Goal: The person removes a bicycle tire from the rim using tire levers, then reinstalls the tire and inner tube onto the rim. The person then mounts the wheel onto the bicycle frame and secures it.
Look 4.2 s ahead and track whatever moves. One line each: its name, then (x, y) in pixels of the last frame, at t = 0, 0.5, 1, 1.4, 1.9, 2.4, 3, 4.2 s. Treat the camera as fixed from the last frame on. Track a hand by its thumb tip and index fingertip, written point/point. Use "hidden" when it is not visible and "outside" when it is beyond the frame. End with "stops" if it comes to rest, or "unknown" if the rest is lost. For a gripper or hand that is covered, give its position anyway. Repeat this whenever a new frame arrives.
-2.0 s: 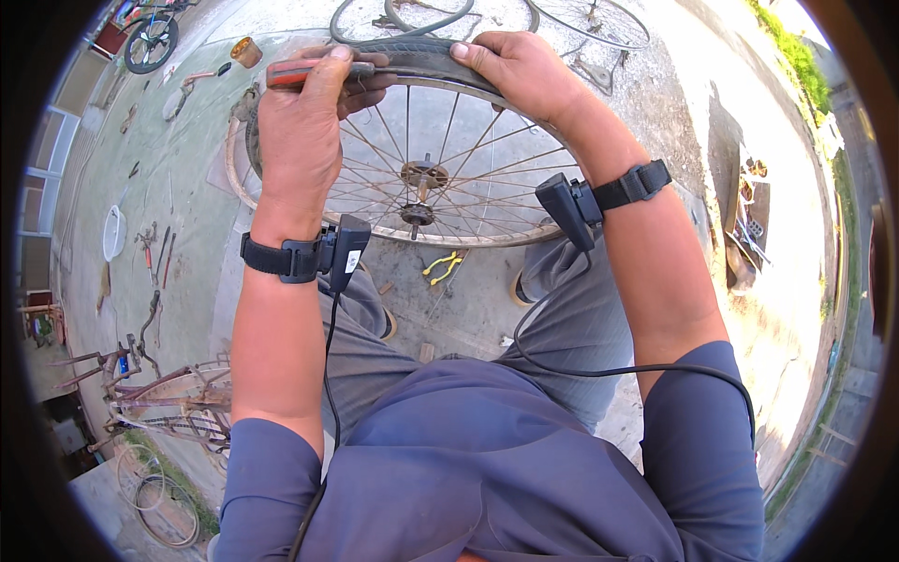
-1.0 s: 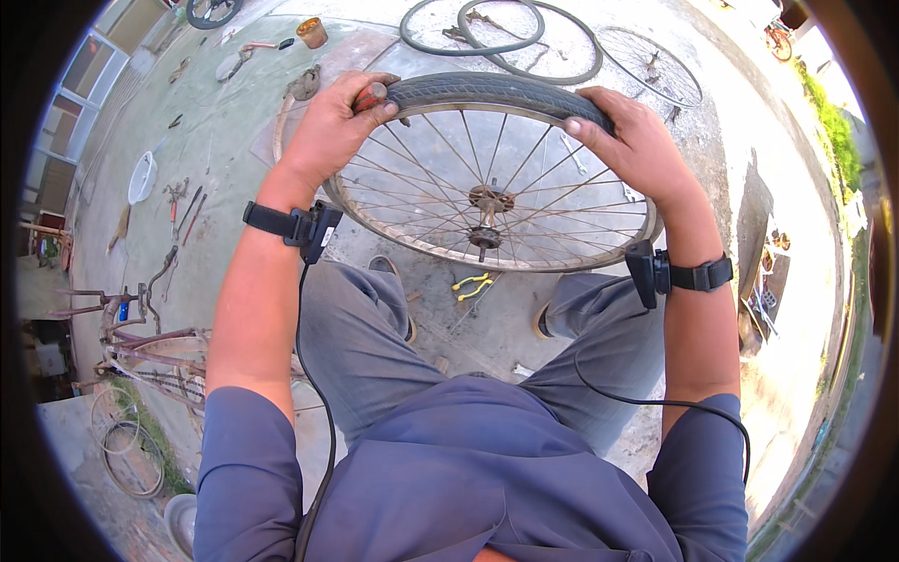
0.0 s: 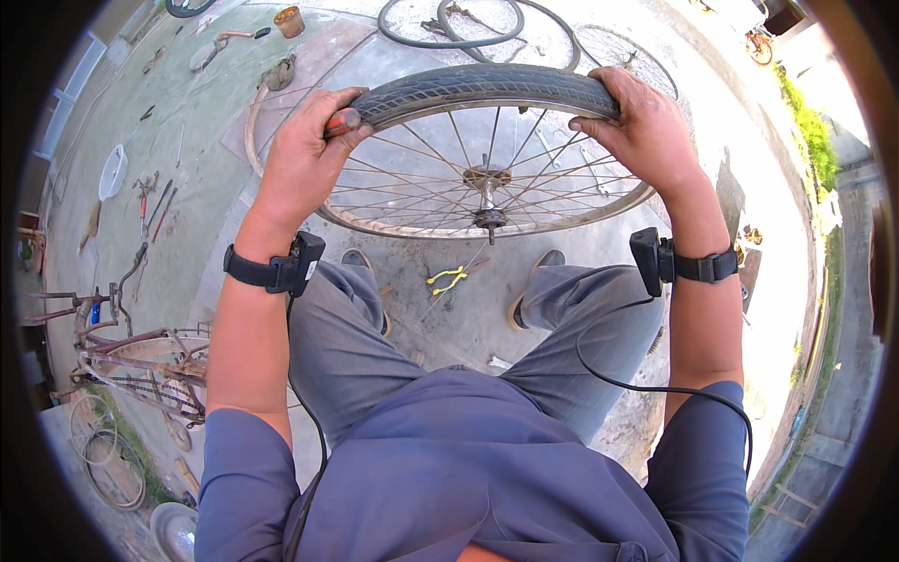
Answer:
spoked bicycle wheel with black tire: (486, 171) (490, 172) (506, 167) (511, 162) (500, 152) (505, 140) (499, 140) (502, 128)
red-handled screwdriver: (343, 124) (367, 111) (292, 179) (299, 184) (299, 182) (301, 182) (310, 177) (318, 173)
left hand: (367, 135)/(363, 98) (383, 115)/(376, 76) (300, 153)/(307, 155) (307, 159)/(312, 164) (306, 156)/(311, 161) (307, 157)/(315, 161) (318, 153)/(324, 157) (327, 149)/(336, 155)
right hand: (574, 123)/(590, 90) (526, 116)/(543, 80) (576, 110)/(590, 65) (550, 87)/(577, 58) (540, 68)/(566, 38) (562, 68)/(591, 49) (553, 42)/(587, 51) (618, 82)/(629, 99)

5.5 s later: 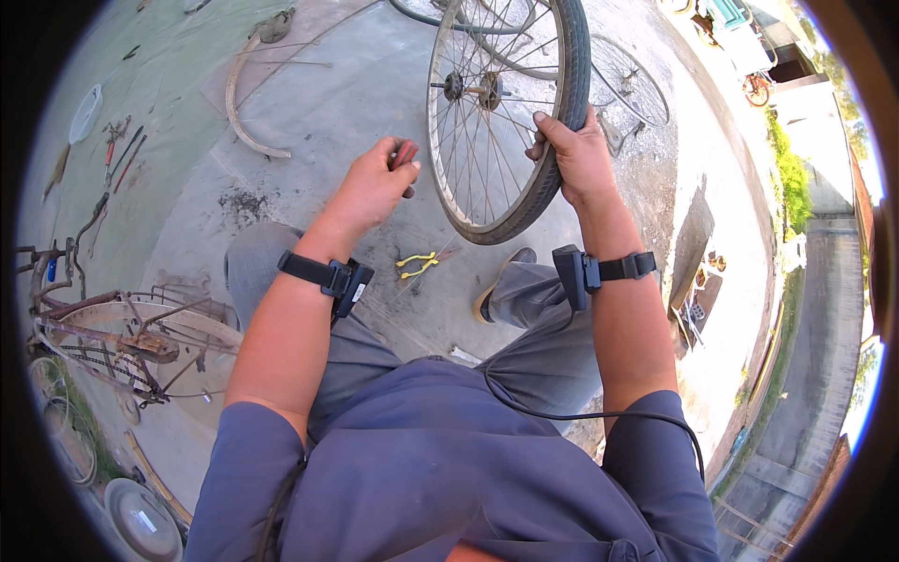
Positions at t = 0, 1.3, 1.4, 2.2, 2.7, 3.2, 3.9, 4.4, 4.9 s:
spoked bicycle wheel with black tire: (499, 101) (484, 88) (483, 89) (485, 90) (482, 89) (482, 89) (457, 91) (340, 20) hidden
red-handled screwdriver: (405, 157) (429, 214) (428, 219) (405, 182) stops
left hand: (418, 165)/(412, 155) (419, 211)/(422, 204) (419, 214)/(421, 207) (432, 210)/(426, 190) (436, 212)/(429, 193) (439, 213)/(432, 194) (458, 219)/(446, 203) (406, 179)/(383, 171) (220, 201)/(267, 193)
right hand: (535, 116)/(552, 105) (521, 97)/(533, 90) (520, 97)/(531, 91) (522, 96)/(536, 93) (517, 95)/(521, 81) (520, 94)/(527, 81) (527, 58)/(533, 65) outside unknown

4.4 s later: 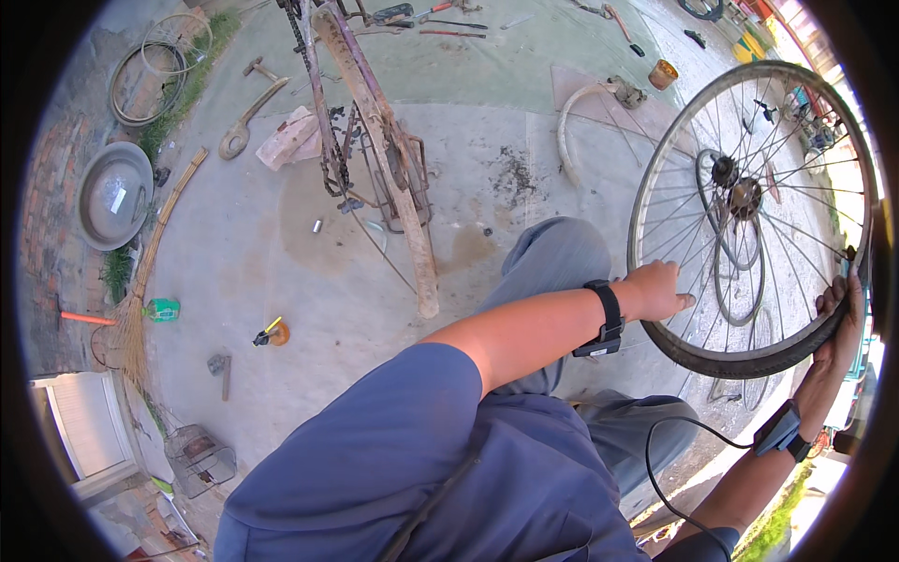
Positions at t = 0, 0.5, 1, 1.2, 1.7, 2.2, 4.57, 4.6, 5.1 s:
spoked bicycle wheel with black tire: (746, 201) (821, 99) (832, 124) (831, 147) (805, 163) (714, 174) (619, 214) (622, 215) (647, 230)
left hand: (685, 299)/(668, 279) (665, 205)/(672, 232) (633, 221)/(645, 241) (627, 228)/(638, 249) (614, 242)/(627, 266) (593, 276)/(606, 299) (582, 238)/(574, 215) (584, 240)/(576, 216) (610, 250)/(598, 221)

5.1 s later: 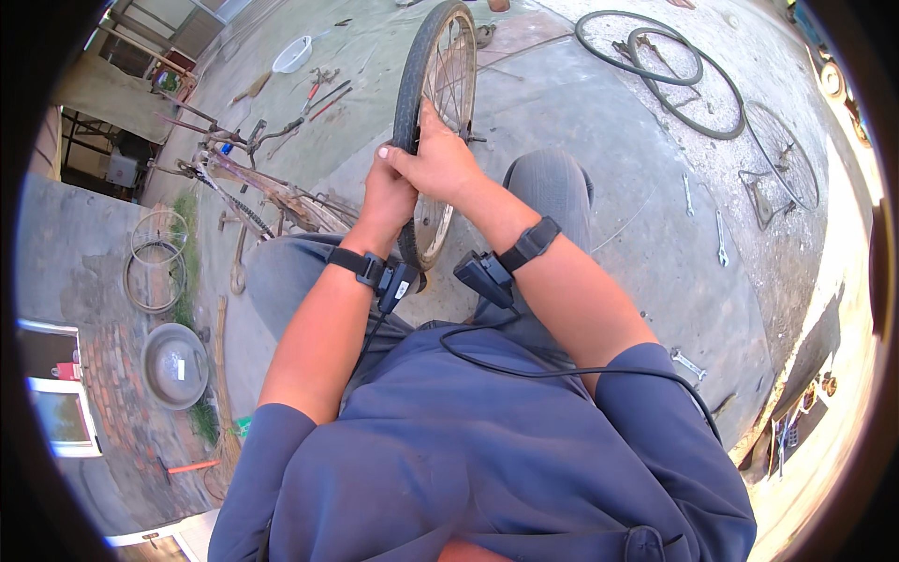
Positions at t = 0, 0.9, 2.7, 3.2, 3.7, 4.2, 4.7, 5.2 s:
spoked bicycle wheel with black tire: (438, 124) (416, 133) (311, 164) (175, 217) (255, 144) (197, 288) (227, 278) (256, 266)
left hand: (424, 162)/(407, 152) (159, 182)/(150, 175) (326, 277)/(324, 276) (338, 273)/(353, 270) (333, 294)/(355, 285) (361, 320)/(377, 312) (379, 313)/(390, 310) (376, 305)/(385, 303)
right hand: (390, 150)/(427, 97) (366, 120)/(406, 69) (282, 59)/(297, 69) unknown

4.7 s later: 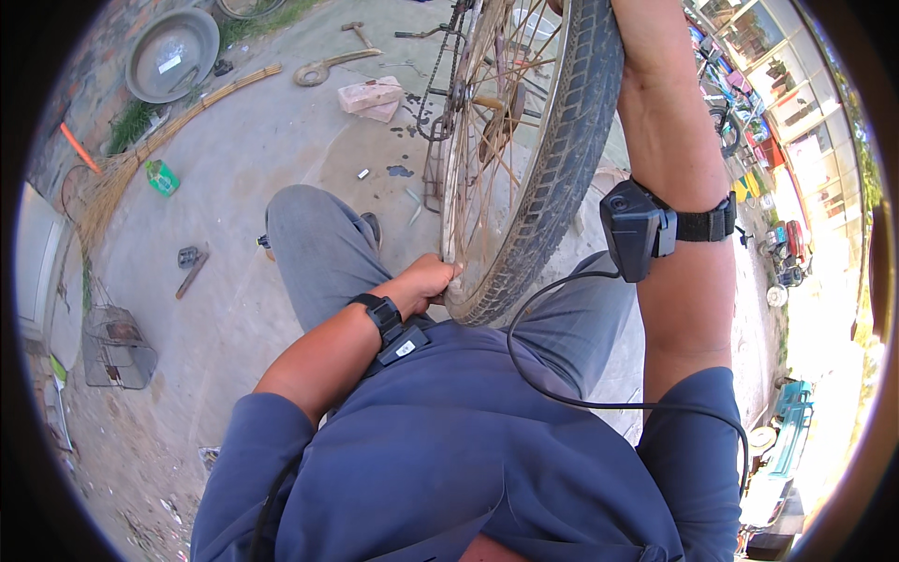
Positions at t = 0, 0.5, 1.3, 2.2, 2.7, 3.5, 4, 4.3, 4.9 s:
spoked bicycle wheel with black tire: (517, 119) (489, 131) (481, 141) (487, 115) (486, 95) (490, 94) (493, 97) (494, 98) (499, 101)
bicycle chain: (437, 77) (437, 77) (437, 77) (437, 77) (434, 99) (438, 93) (445, 96) stops
left hand: (467, 270)/(468, 275) (456, 257)/(451, 260) (461, 231)/(462, 232) (416, 152)/(419, 156) (435, 161)/(427, 160) (444, 167)/(435, 163) (450, 171)/(442, 167) stops
right hand: outside outside/(496, 4) (499, 7)/(497, 17) (532, 19)/(521, 31) (541, 20)/(523, 30) (550, 23)/(531, 36) (558, 28)/(543, 43) (558, 31)/(546, 41) (578, 40)/(557, 48)

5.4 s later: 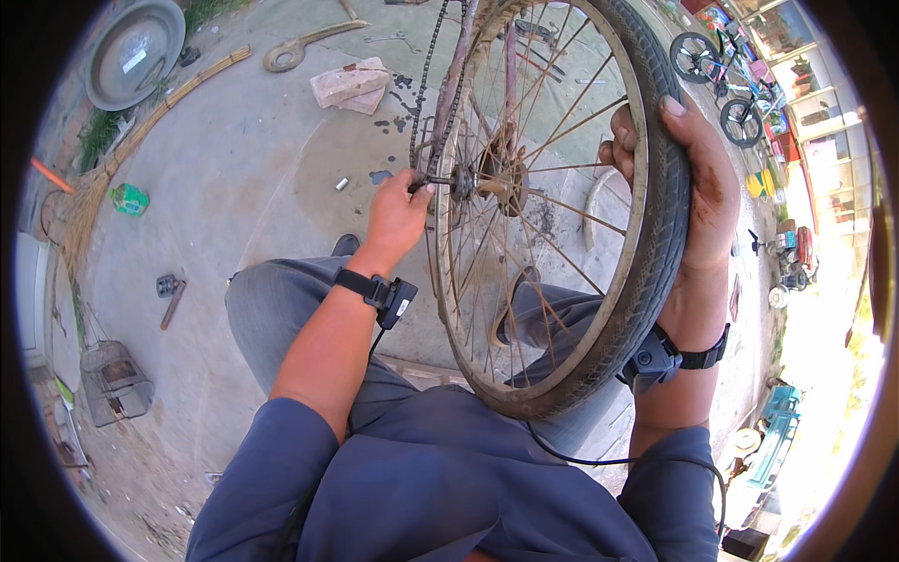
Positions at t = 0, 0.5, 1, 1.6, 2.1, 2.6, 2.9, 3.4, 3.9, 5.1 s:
left hand: (428, 188)/(420, 183) (452, 196)/(442, 186) (465, 209)/(458, 194) (461, 208)/(455, 192) (457, 206)/(452, 194) (461, 206)/(455, 192) (459, 201)/(452, 186) (442, 197)/(433, 189) (425, 195)/(421, 193) (432, 204)/(424, 200)
right hand: (674, 99)/(628, 87) (621, 75)/(591, 62) (623, 71)/(585, 67) (627, 86)/(596, 68) (638, 105)/(607, 81) (635, 103)/(603, 80) (639, 106)/(607, 82) (671, 125)/(628, 107) (691, 143)/(644, 121) (689, 150)/(638, 125)

